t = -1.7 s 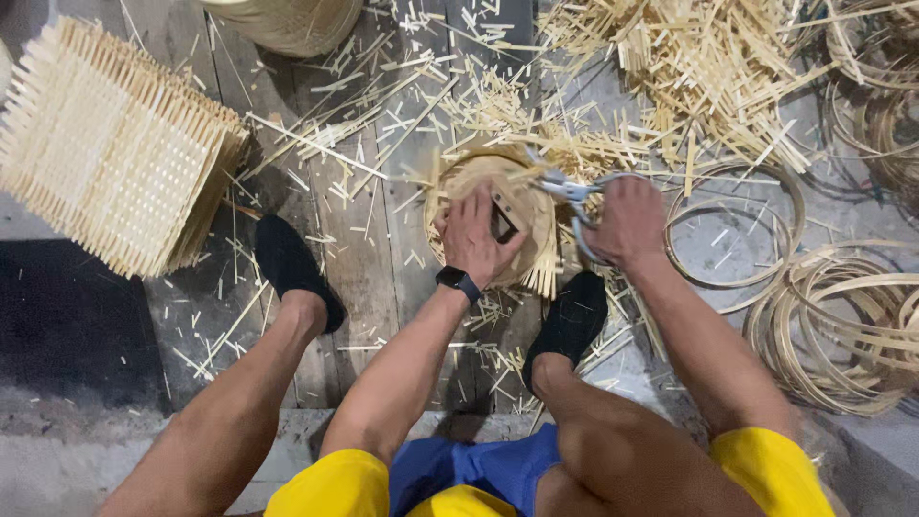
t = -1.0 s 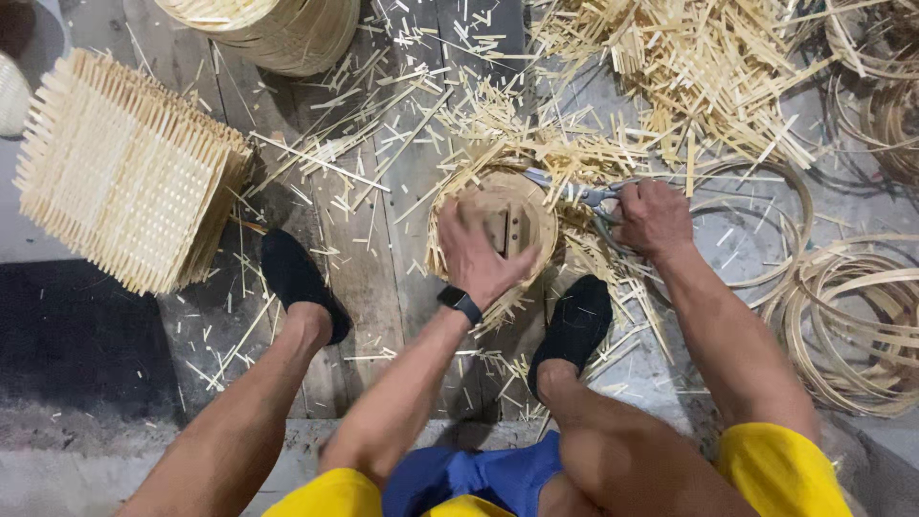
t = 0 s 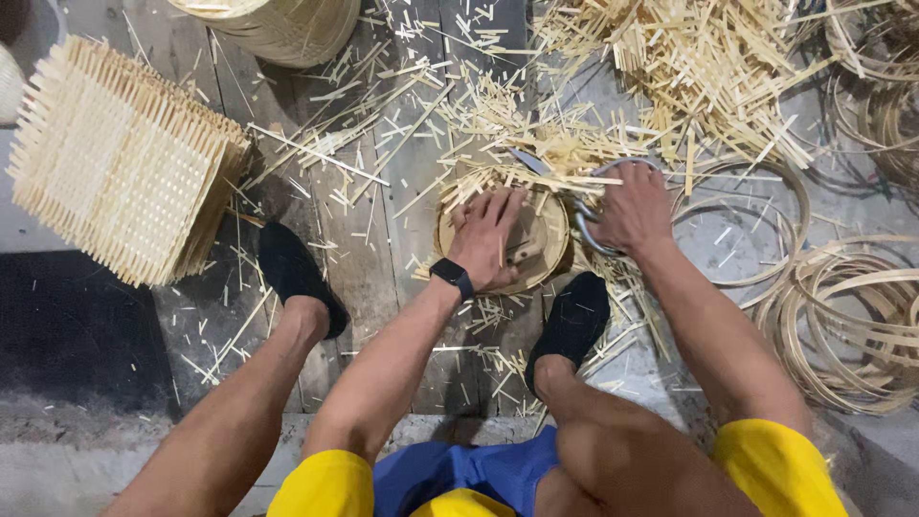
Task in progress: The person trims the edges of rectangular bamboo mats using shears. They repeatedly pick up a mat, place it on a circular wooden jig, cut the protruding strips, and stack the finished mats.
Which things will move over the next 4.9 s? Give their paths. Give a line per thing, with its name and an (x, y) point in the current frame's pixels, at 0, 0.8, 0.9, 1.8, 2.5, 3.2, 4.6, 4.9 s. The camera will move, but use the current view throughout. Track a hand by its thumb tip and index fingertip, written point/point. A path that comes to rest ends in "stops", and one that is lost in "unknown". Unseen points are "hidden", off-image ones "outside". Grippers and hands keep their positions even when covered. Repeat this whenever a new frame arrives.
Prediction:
large metal shears: (582, 194) (589, 198) (583, 195) (589, 201) (565, 196) (575, 203) (625, 196) (643, 273)
round wooden jig: (505, 234) (498, 225) (498, 225) (493, 228) (487, 230) (482, 238) stops
round woven bamboo tray: (503, 231) (494, 222) (493, 222) (490, 227) (485, 229) (482, 238) stops
left hand: (507, 278)/(516, 186) (521, 257)/(482, 182) (519, 259)/(487, 182) (493, 279)/(506, 197) (519, 257)/(498, 206) (498, 280)/(509, 229) (485, 290)/(510, 216) (493, 272)/(503, 209)
right hand: (587, 216)/(621, 194) (600, 219)/(619, 189) (587, 216)/(616, 183) (605, 215)/(623, 196) (576, 216)/(598, 191) (593, 212)/(609, 192) (620, 216)/(641, 212) (653, 286)/(669, 282)

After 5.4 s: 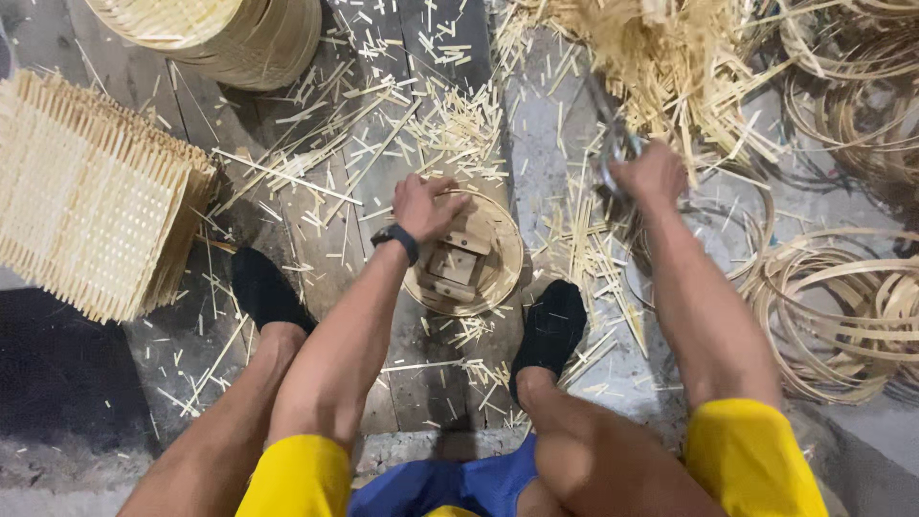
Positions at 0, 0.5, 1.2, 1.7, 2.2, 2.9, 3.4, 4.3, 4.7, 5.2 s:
large metal shears: (615, 136) (605, 177) stops
round wooden jig: (461, 253) (472, 257) (465, 259) (466, 236) (472, 230) (530, 246) (485, 250) (459, 242) stops
round woven bamboo tray: (461, 253) (471, 257) (462, 259) (464, 237) (454, 220) (382, 213) (377, 229) (453, 206) (176, 18) outside
left hand: (466, 201)/(449, 188) (479, 196)/(471, 189) (416, 247)/(403, 244) (448, 284)/(459, 282) (425, 273)/(425, 248) (306, 188)/(332, 221) (298, 186)/(316, 207) (455, 290)/(479, 259) (204, 58)/(215, 22) (203, 45)/(197, 6)
right hand: (610, 167)/(639, 167) (511, 234)/(520, 235) (514, 257)/(517, 260) (506, 270)/(505, 274) (494, 282)/(536, 214) (588, 256)/(548, 224) (588, 250)/(557, 233) (544, 275)/(535, 269) stops

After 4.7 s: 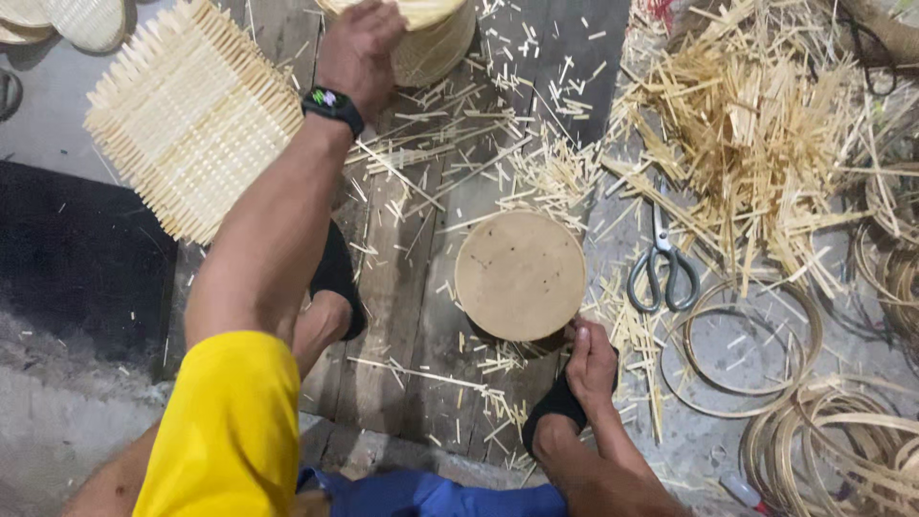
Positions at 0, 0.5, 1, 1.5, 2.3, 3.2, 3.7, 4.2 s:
round woven bamboo tray: (395, 7) outside (389, 4) stops
rectangular woven bamboo mat: (194, 122) (194, 122) (202, 120) (205, 131) (532, 272) (508, 261) (563, 278) (563, 278)
thin bamboo hoop: (729, 360) (729, 360) (729, 360) (729, 360) (729, 360) (729, 360) (791, 367) (629, 307)
left hand: (376, 45)/(401, 20) (372, 33)/(384, 3) (254, 191)/(234, 176) (252, 197)/(226, 171) (481, 349)/(508, 330) (451, 258)/(441, 246) (529, 235)/(523, 209) (512, 189)/(503, 232)
right hand: (584, 328)/(577, 321) (583, 323)/(575, 319) (582, 323)/(574, 319) (581, 328)/(575, 322) (611, 300)/(598, 288) (664, 342)/(687, 341) (851, 375)/(846, 374) (748, 264)/(732, 228)

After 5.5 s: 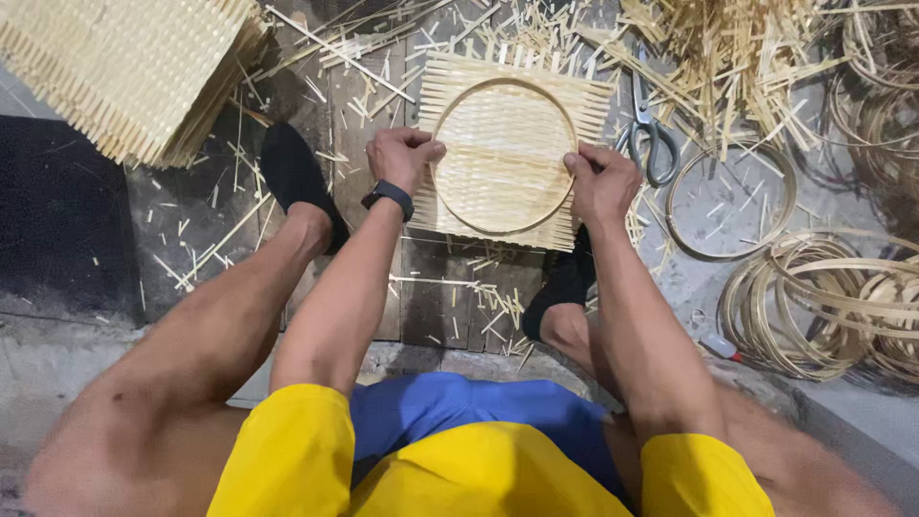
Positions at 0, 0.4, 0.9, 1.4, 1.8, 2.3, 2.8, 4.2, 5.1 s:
rectangular woven bamboo mat: (510, 151) (512, 152) (531, 145) (511, 138) (509, 139) (504, 147) (498, 181) (497, 183) (557, 139)
thin bamboo hoop: (505, 155) (509, 156) (530, 152) (518, 159) (507, 162) (505, 169) (507, 188) (497, 186) hidden
left hand: (439, 146)/(430, 136) (441, 146)/(433, 139) (454, 142)/(446, 139) (442, 143)/(437, 128) (517, 104)/(518, 96) (516, 98)/(518, 97) (525, 105)/(522, 107) (452, 135)/(447, 147) (540, 182)/(539, 183)
right hand: (572, 158)/(583, 146) (576, 161)/(585, 152) (586, 164)/(594, 152) (556, 166)/(596, 135) (469, 211)/(458, 174) (444, 207)/(451, 174) (526, 120)/(525, 105) (452, 101)/(493, 110) (694, 200)/(708, 197)

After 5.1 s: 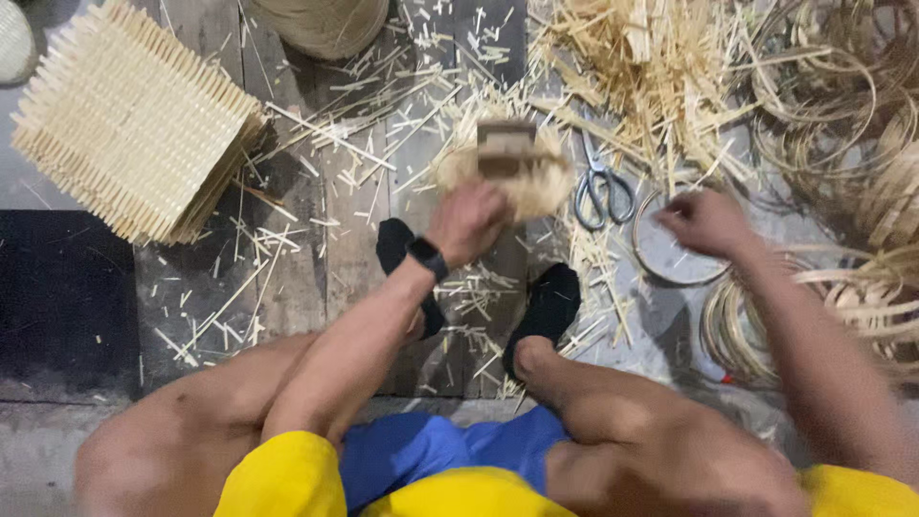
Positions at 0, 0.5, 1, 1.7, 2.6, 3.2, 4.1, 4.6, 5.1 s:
large metal shears: (599, 182) (593, 193) (598, 229) (565, 208) (559, 185) (545, 185) (547, 183) (546, 190) (560, 190)
round wooden jig: (505, 158) (482, 198) (478, 179) (478, 194) (479, 202) stops
rectangular woven bamboo mat: (503, 172) (477, 193) (477, 176) (475, 192) (476, 200) stops
left hand: (498, 212)/(496, 213) (512, 218)/(467, 160) (493, 207)/(498, 156) (510, 213)/(480, 164) (488, 249)/(505, 190) (499, 235)/(494, 160) (485, 224)/(488, 164) (476, 236)/(501, 179) (502, 231)/(461, 156)
right hand: (650, 217)/(666, 214) (589, 221)/(609, 205) (580, 245)/(600, 257) (571, 221)/(587, 213) (575, 198)/(590, 188) (573, 204)/(578, 189) (563, 204)/(577, 185) (563, 204)/(574, 192) (565, 210)/(584, 185)

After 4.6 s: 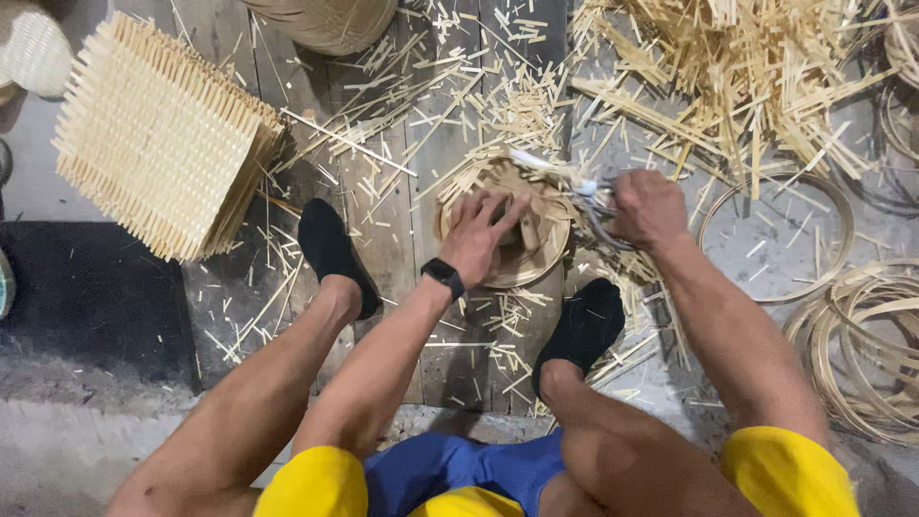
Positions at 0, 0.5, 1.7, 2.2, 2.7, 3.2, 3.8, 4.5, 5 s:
large metal shears: (589, 194) (604, 195) (581, 183) (580, 186) (704, 252) (735, 176) (654, 182) stops
round wooden jig: (507, 225) (508, 219) (504, 219) (506, 221) (498, 209) (518, 238) (512, 254) (512, 250) (516, 235)
rectangular woven bamboo mat: (505, 223) (505, 217) (504, 218) (506, 220) (498, 209) (518, 238) (512, 252) (512, 248) (516, 234)
left hand: (502, 256)/(526, 197) (530, 251)/(481, 170) (526, 255)/(511, 180) (510, 270)/(538, 198) (521, 205)/(490, 176) (512, 203)/(482, 199) (515, 200)/(507, 187) (461, 233)/(453, 234) (475, 265)/(489, 263)
right hand: (611, 207)/(626, 192) (613, 216)/(637, 185) (606, 207)/(619, 179) (599, 208)/(616, 179) (692, 268)/(701, 252) (729, 186)/(755, 188) (555, 223)/(561, 221) (563, 252)/(565, 261) (562, 261)/(556, 264)

